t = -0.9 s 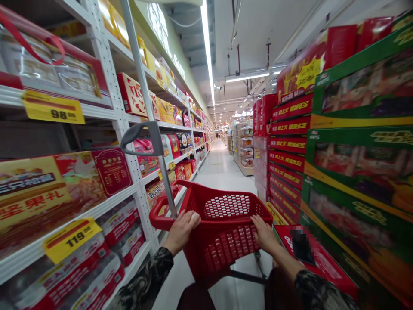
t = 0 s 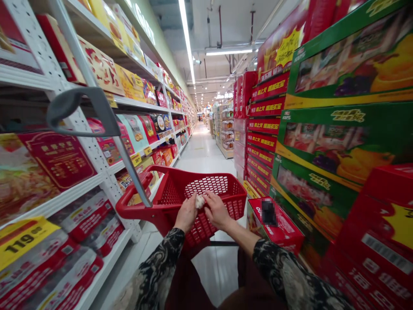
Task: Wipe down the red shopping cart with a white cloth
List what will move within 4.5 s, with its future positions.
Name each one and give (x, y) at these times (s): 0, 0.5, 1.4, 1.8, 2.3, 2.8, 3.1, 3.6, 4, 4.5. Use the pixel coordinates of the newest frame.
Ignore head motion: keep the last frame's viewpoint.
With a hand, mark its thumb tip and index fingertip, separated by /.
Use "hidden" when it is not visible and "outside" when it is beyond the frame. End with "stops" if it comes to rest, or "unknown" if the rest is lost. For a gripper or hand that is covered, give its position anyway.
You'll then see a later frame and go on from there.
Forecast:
white cloth: (199, 202) (190, 206) (239, 195) (219, 198) (229, 203) (223, 201) (239, 191) (234, 210) (237, 197) (224, 218)
left hand: (194, 207)/(198, 194) (185, 214)/(185, 198) (181, 212)/(182, 207) (181, 212)/(182, 208) (188, 210)/(189, 202) (203, 207)/(203, 197) (196, 218)/(200, 203) (199, 218)/(200, 203) (204, 224)/(209, 208) (207, 235)/(212, 219)
right hand: (207, 208)/(202, 195) (197, 209)/(194, 202) (242, 200)/(235, 194) (226, 205)/(216, 199) (231, 200)/(228, 198) (230, 201)/(227, 191) (244, 199)/(241, 188) (237, 223)/(231, 212) (241, 210)/(236, 199) (233, 223)/(225, 214)

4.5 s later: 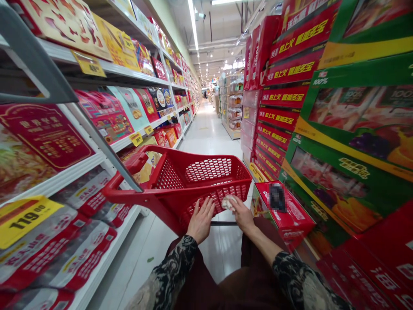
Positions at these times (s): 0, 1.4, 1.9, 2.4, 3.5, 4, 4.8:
red shopping cart: (197, 189) (196, 189) (195, 186) (189, 191) (187, 195) (190, 191) (191, 189)
white cloth: (228, 202) (208, 210) (202, 209) (158, 192) (150, 197) (148, 183) (210, 184)
left hand: (210, 219)/(216, 204) (193, 224)/(197, 205) (178, 226)/(184, 206) (152, 229)/(156, 206) (127, 219)/(120, 198) (137, 213)/(133, 191) (179, 206)/(183, 187)
right hand: (238, 208)/(230, 198) (215, 209)/(207, 204) (204, 215)/(196, 212) (166, 194)/(154, 189) (153, 208)/(139, 206) (155, 195)/(143, 189) (211, 191)/(204, 183)

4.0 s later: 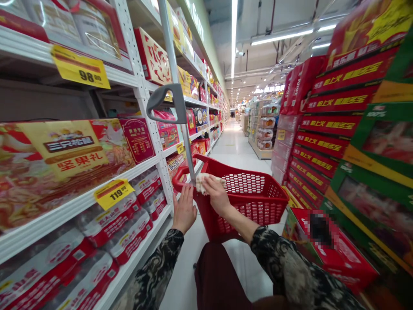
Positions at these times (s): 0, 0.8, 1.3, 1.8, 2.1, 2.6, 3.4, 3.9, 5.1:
white cloth: (204, 183) (249, 195) (261, 196) (266, 197) (259, 197) (263, 197) (284, 190) (267, 219) (252, 207)
left hand: (193, 205)/(193, 187) (223, 208)/(227, 192) (236, 209)/(238, 196) (239, 212)/(239, 196) (237, 211)/(238, 196) (240, 212)/(239, 195) (238, 210)/(239, 196) (250, 218)/(253, 203) (239, 225)/(244, 208)
right hand: (208, 193)/(200, 187) (250, 202)/(243, 194) (260, 201)/(254, 193) (266, 202)/(260, 193) (261, 203)/(254, 194) (264, 201)/(256, 192) (288, 203)/(282, 190) (277, 226)/(268, 217) (255, 216)/(248, 207)

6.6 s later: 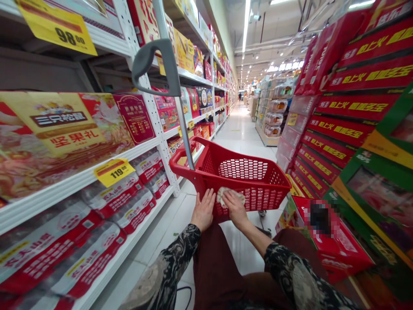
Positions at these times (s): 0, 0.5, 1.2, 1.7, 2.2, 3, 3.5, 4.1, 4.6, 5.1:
red shopping cart: (234, 183) (234, 182) (230, 185) (230, 184) (230, 182) (235, 181) (236, 178) (233, 177) (235, 175) (237, 173)
white cloth: (227, 197) (199, 178) (184, 151) (191, 159) (222, 176) (265, 182) (279, 182) (268, 182) (275, 179) (271, 178)
left hand: (209, 212)/(215, 194) (191, 209)/(192, 189) (181, 186)/(178, 168) (184, 181)/(180, 162) (203, 185)/(206, 167) (230, 192)/(233, 178) (241, 192)/(244, 180) (242, 192)/(244, 180) stops
right hand: (229, 203)/(221, 197) (205, 184)/(197, 178) (195, 157)/(184, 147) (189, 171)/(182, 168) (228, 184)/(220, 178) (262, 188)/(256, 180) (282, 190)/(275, 180) (272, 189)/(264, 178) (281, 184)/(285, 175) (270, 184)/(267, 178)

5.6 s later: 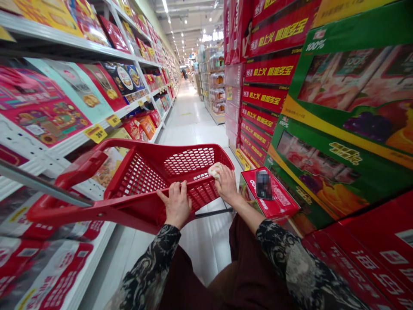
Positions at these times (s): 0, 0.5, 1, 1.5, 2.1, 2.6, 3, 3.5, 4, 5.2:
red shopping cart: (163, 186) (165, 183) (164, 185) (164, 184) (159, 190) (167, 188) (174, 180) (177, 175) (185, 177) (180, 185)
white cloth: (214, 171) (219, 166) (221, 167) (208, 173) (205, 182) (174, 186) (177, 182) (180, 176) (183, 182) (132, 187)
left hand: (186, 196)/(185, 182) (191, 192)/(189, 178) (190, 195)/(188, 179) (208, 180)/(208, 170) (200, 186)/(202, 179) (164, 190)/(171, 181) (163, 187)/(172, 178) (170, 180)/(177, 174) (171, 184)/(181, 172) (129, 194)/(130, 183)
right hand: (219, 180)/(217, 170) (224, 175)/(219, 164) (223, 175)/(221, 165) (211, 181)/(206, 169) (212, 185)/(210, 172) (216, 177)/(216, 165) (211, 184)/(205, 169) (198, 184)/(188, 168) (203, 177)/(196, 161) (157, 206)/(152, 183)

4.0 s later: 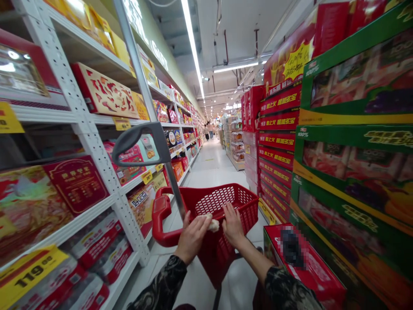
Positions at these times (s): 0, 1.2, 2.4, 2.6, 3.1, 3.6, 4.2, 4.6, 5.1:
red shopping cart: (213, 222) (210, 228) (226, 234) (225, 233) (206, 242) (198, 245) (204, 246) (206, 246) (200, 270)
white cloth: (213, 226) (179, 225) (195, 242) (200, 241) (196, 246) (187, 233) (192, 230) (198, 230) (207, 215)
left hand: (204, 226)/(212, 217) (176, 230)/(177, 221) (197, 241)/(198, 230) (196, 242)/(198, 232) (188, 247)/(195, 235) (177, 240)/(186, 227) (182, 235)/(190, 223) (189, 235)/(196, 222) (207, 215)/(206, 206)
right hand: (227, 224)/(221, 208) (190, 245)/(189, 224) (215, 230)/(224, 221) (215, 233)/(228, 220) (225, 231)/(223, 219) (214, 245)/(208, 240) (239, 230)/(230, 220) (244, 226)/(235, 216) (212, 242)/(212, 213)

